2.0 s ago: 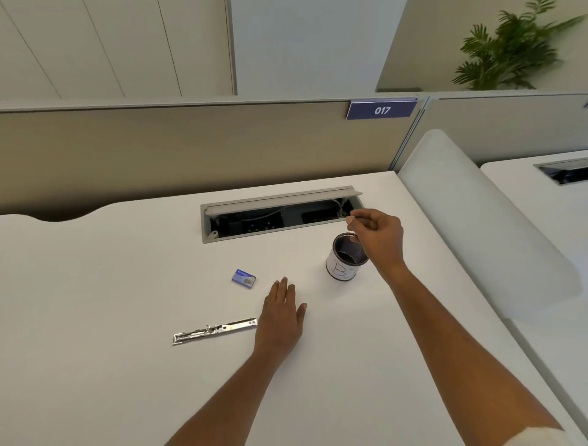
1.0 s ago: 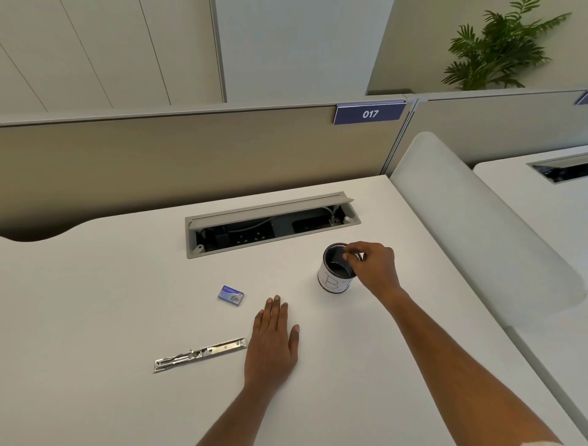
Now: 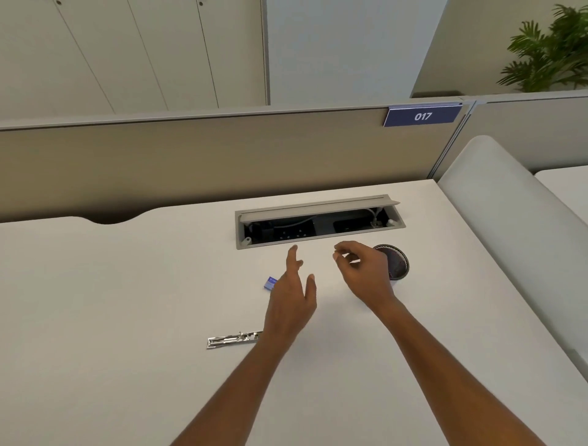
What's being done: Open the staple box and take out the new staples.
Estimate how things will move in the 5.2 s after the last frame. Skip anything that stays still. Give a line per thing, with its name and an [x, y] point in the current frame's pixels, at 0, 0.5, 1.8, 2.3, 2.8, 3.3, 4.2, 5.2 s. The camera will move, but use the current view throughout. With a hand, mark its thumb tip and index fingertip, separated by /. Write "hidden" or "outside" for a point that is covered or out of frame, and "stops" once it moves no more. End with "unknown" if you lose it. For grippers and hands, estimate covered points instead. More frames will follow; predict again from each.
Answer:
left hand: [311, 276]/[293, 246] [248, 267]/[246, 257] [264, 277]/[263, 276] stops
right hand: [339, 254]/[338, 248] [284, 274]/[289, 263] [283, 286]/[284, 274] [282, 286]/[283, 272] [289, 283]/[287, 273] [291, 283]/[288, 273] [284, 274]/[286, 273] [290, 273]/[290, 274]

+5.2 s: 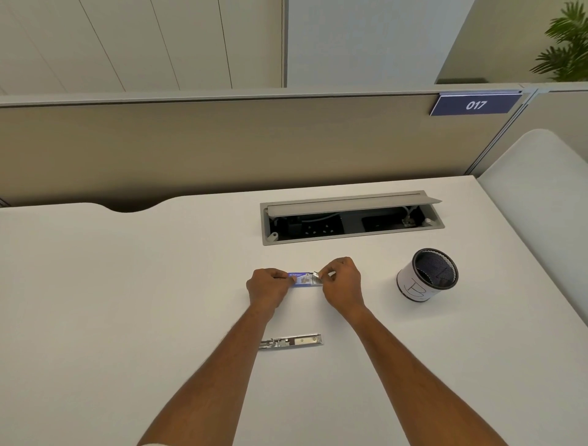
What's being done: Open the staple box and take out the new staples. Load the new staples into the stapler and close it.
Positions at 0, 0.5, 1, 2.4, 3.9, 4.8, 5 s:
silver metal stapler: [288, 342] [288, 342] [288, 342] [288, 342] [288, 342] [277, 345] [276, 348]
left hand: [294, 277]/[290, 278] [292, 275]/[290, 277] [289, 274]/[289, 277] [288, 275]/[284, 272] [251, 300]/[252, 300] [243, 365]/[241, 341] [241, 360]/[243, 348]
right hand: [324, 274]/[324, 275] [322, 298]/[317, 298] [324, 304]/[317, 304] [315, 276]/[314, 274] [320, 308]/[314, 306] [316, 354]/[311, 334] [314, 350]/[307, 343]

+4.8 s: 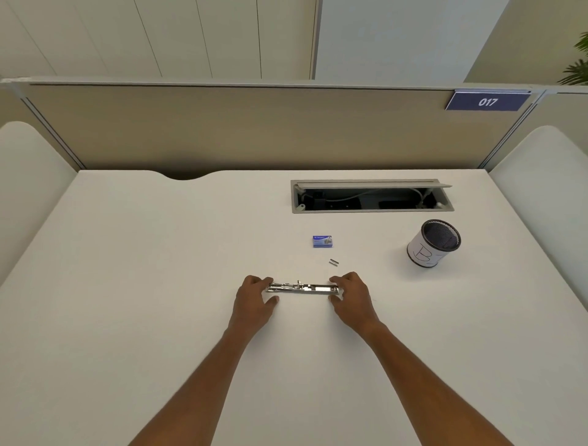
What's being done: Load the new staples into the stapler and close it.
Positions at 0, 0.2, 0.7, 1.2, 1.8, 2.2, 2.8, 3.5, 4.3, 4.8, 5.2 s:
silver metal stapler: [302, 288] [302, 290] [299, 286] [292, 244] [282, 243] [278, 240] [269, 257] [273, 257] [272, 257] [262, 260] [260, 273]
strip of new staples: [334, 262] [334, 262] [334, 262] [334, 262] [334, 262] [334, 262] [334, 262] [316, 243] [282, 204] [252, 226] [241, 241]
left hand: [274, 300]/[273, 282] [272, 296]/[274, 288] [267, 289]/[268, 282] [252, 251]/[250, 235] [259, 245]/[258, 230] [258, 237]/[260, 223] [250, 253]/[252, 239] [256, 252]/[260, 239] [252, 247]/[258, 234] [242, 244]/[256, 232] [240, 254]/[254, 242]
right hand: [334, 297]/[331, 283] [333, 294]/[327, 289] [332, 292]/[329, 286] [333, 254]/[329, 241] [321, 259]/[318, 245] [312, 264]/[311, 250] [331, 253]/[334, 244] [338, 260]/[334, 269] [284, 203]/[280, 193] [256, 221]/[253, 207] [251, 239]/[242, 230]

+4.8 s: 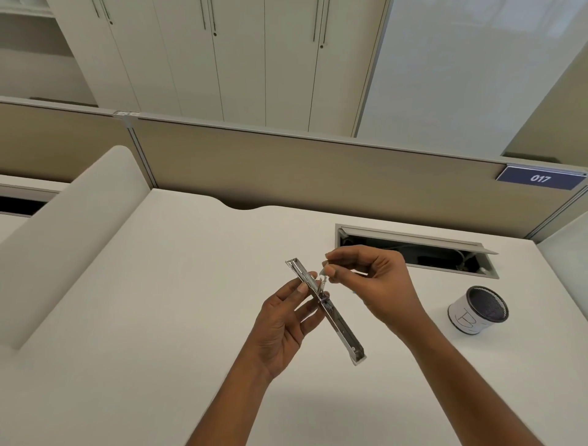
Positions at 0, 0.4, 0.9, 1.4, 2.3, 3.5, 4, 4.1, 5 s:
silver metal stapler: [324, 304] [323, 317] [323, 323] [327, 333] [332, 336] [336, 341] [333, 338] [334, 337] [339, 347]
strip of new staples: [323, 273] [312, 285] hidden hidden hidden hidden hidden hidden hidden
left hand: [314, 288]/[320, 277] [313, 298]/[320, 287] [311, 301]/[321, 291] [320, 308]/[330, 298] [323, 313]/[333, 304] [333, 317]/[340, 307] [327, 312]/[336, 306] [325, 313]/[336, 307] [335, 321]/[342, 311]
right hand: [328, 269]/[327, 256] [321, 284]/[315, 276] [325, 292]/[314, 283] [327, 311]/[319, 301] [330, 313]/[324, 307] [344, 311]/[330, 312] [334, 315]/[323, 309] [333, 317]/[325, 310] [339, 314]/[332, 311]

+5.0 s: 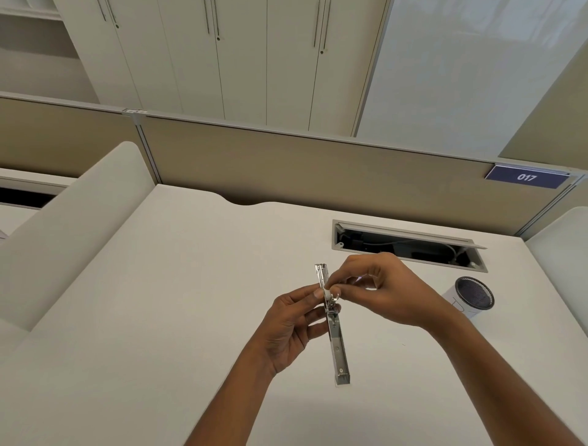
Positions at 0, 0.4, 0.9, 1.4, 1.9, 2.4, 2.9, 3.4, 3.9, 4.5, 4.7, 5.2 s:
silver metal stapler: [333, 317] [338, 321] [337, 321] [332, 316] [337, 316] [334, 311] [338, 312] stops
right hand: [333, 286]/[327, 284] [333, 299]/[332, 293] [329, 292]/[330, 288] [339, 276]/[327, 270] [347, 289]/[324, 276] [347, 272]/[335, 263] [336, 282]/[329, 278] [331, 279]/[323, 276] [336, 274]/[327, 266] [329, 278]/[328, 277] [330, 278]/[327, 276] [335, 278]/[332, 275]

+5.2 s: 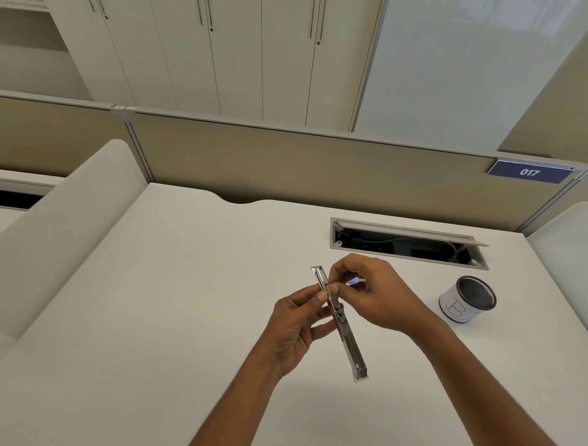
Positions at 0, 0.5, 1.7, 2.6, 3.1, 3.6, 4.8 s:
silver metal stapler: [340, 316] [341, 316] [334, 316] [334, 312] [337, 308] [338, 308] [333, 286]
left hand: [330, 293]/[337, 287] [331, 293]/[338, 285] [327, 296]/[334, 294] [324, 293]/[333, 289] [330, 287]/[336, 284] [328, 287]/[334, 281] [306, 292]/[305, 280]
right hand: [333, 284]/[329, 281] [332, 281]/[326, 279] [329, 285]/[328, 284] [340, 276]/[321, 275] [335, 277]/[328, 273] [327, 274]/[329, 260] [371, 292]/[370, 275]

